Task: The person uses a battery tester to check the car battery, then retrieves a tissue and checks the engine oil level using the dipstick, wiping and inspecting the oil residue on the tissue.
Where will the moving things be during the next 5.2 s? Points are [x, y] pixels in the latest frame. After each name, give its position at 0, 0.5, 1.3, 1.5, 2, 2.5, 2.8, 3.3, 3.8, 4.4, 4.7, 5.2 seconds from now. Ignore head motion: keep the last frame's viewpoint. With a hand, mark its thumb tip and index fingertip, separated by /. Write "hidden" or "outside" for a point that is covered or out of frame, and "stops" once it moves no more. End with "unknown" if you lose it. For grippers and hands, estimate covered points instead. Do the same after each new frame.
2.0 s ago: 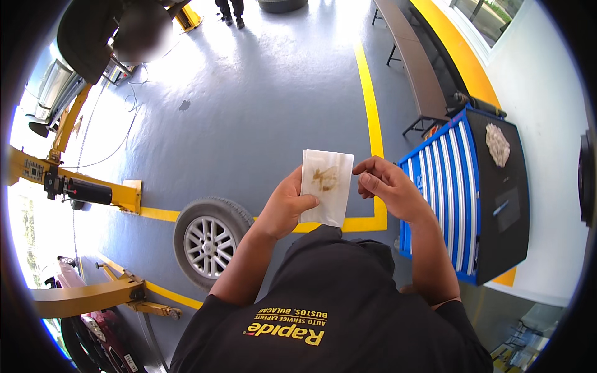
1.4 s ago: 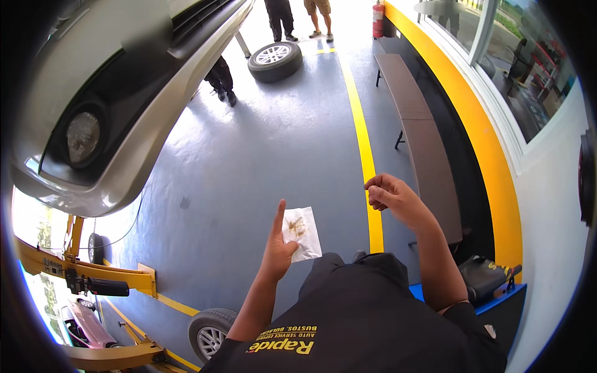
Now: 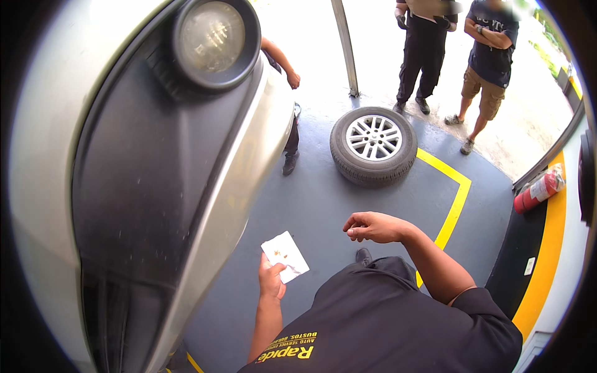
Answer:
oil-stained white tissue: [285, 256] [302, 195] [260, 135] [264, 133] [236, 101] [222, 94] [224, 95] [226, 98] [261, 105] [383, 134] [410, 147] [421, 138]
left hand: [285, 268]/[272, 244] [304, 200]/[296, 187] [268, 139]/[254, 132] [273, 136]/[255, 132] [241, 102]/[230, 100] [227, 95]/[218, 93] [228, 97]/[217, 96] [231, 100]/[218, 98] [266, 109]/[252, 104] [385, 135]/[360, 124] [424, 155]/[394, 143] [434, 147]/[403, 130]
right hand: [349, 233]/[347, 232] [347, 156]/[345, 163] [304, 133]/[304, 143] [298, 123]/[298, 134] [279, 97]/[281, 105] [273, 94]/[274, 102] [277, 94]/[278, 103] [276, 98]/[279, 107] [297, 106]/[302, 115] [383, 121]/[388, 128] [418, 148]/[420, 153] [430, 134]/[430, 146]

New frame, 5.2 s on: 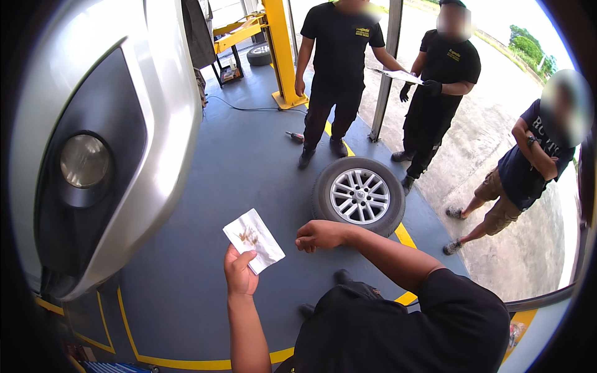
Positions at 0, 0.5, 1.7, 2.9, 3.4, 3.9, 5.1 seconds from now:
oil-stained white tissue: [254, 241] [253, 230] [236, 267] [142, 264] [80, 272] [43, 237] [51, 174]
left hand: [253, 253]/[248, 228] [257, 244]/[249, 220] [233, 274]/[231, 267] [130, 271]/[131, 268] [76, 274]/[79, 273] [40, 237]/[42, 238] [49, 174]/[51, 174]
right hand: [296, 240]/[301, 247] [286, 218]/[286, 221] [246, 251]/[248, 254] [210, 219]/[212, 220] [131, 214]/[133, 216] [110, 210]/[111, 212] [91, 184]/[91, 186]

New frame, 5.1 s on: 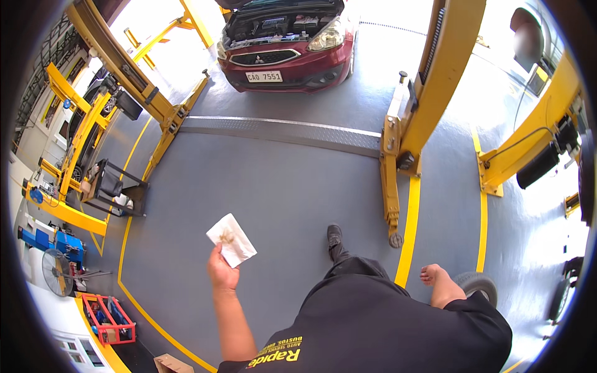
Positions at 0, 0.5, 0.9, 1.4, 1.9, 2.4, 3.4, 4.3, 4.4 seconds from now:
oil-stained white tissue: [231, 240] [245, 131] [238, 80] [251, 54] [261, 44] [263, 45] [251, 74] [253, 70] [252, 69]
left hand: [219, 245]/[227, 233] [235, 130]/[243, 129] [230, 78]/[237, 80] [245, 51]/[249, 55] [256, 42]/[260, 45] [257, 43]/[261, 47] [246, 75]/[250, 78] [249, 71]/[253, 72] [248, 71]/[252, 71]
right hand: [422, 269]/[420, 272] [353, 115]/[354, 119] [358, 120]/[358, 122] [329, 66]/[329, 68] [305, 36]/[310, 38] [309, 36]/[312, 39] [300, 59]/[301, 61] [312, 53]/[314, 55] [312, 53]/[313, 55]

